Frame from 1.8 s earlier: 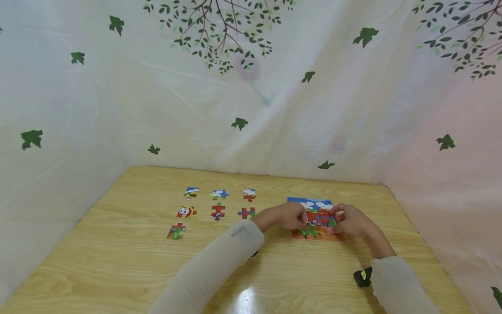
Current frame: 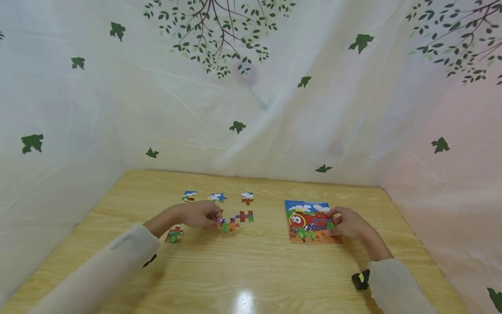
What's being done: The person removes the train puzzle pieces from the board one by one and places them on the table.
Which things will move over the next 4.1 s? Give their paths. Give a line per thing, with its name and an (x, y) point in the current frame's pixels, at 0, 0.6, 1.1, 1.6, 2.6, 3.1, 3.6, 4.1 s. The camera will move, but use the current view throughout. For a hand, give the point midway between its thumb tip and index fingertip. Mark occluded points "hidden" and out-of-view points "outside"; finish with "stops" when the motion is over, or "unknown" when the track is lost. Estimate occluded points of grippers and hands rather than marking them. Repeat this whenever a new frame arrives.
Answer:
orange puzzle edge piece with green cactus and train wheels: (228, 226) (211, 236) (210, 236) stops
left hand: (219, 227) (200, 233) (201, 231) (206, 228) (289, 223) (317, 229) (324, 232) (325, 235)

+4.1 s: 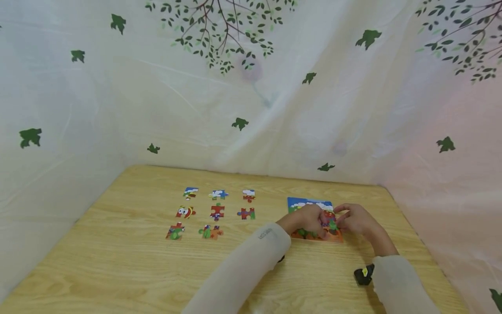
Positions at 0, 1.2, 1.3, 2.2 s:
orange puzzle corner piece with cactus and brown rock: (333, 230) (305, 213) (301, 213) (248, 228)
left hand: (327, 233) (303, 211) (298, 210) (248, 224)

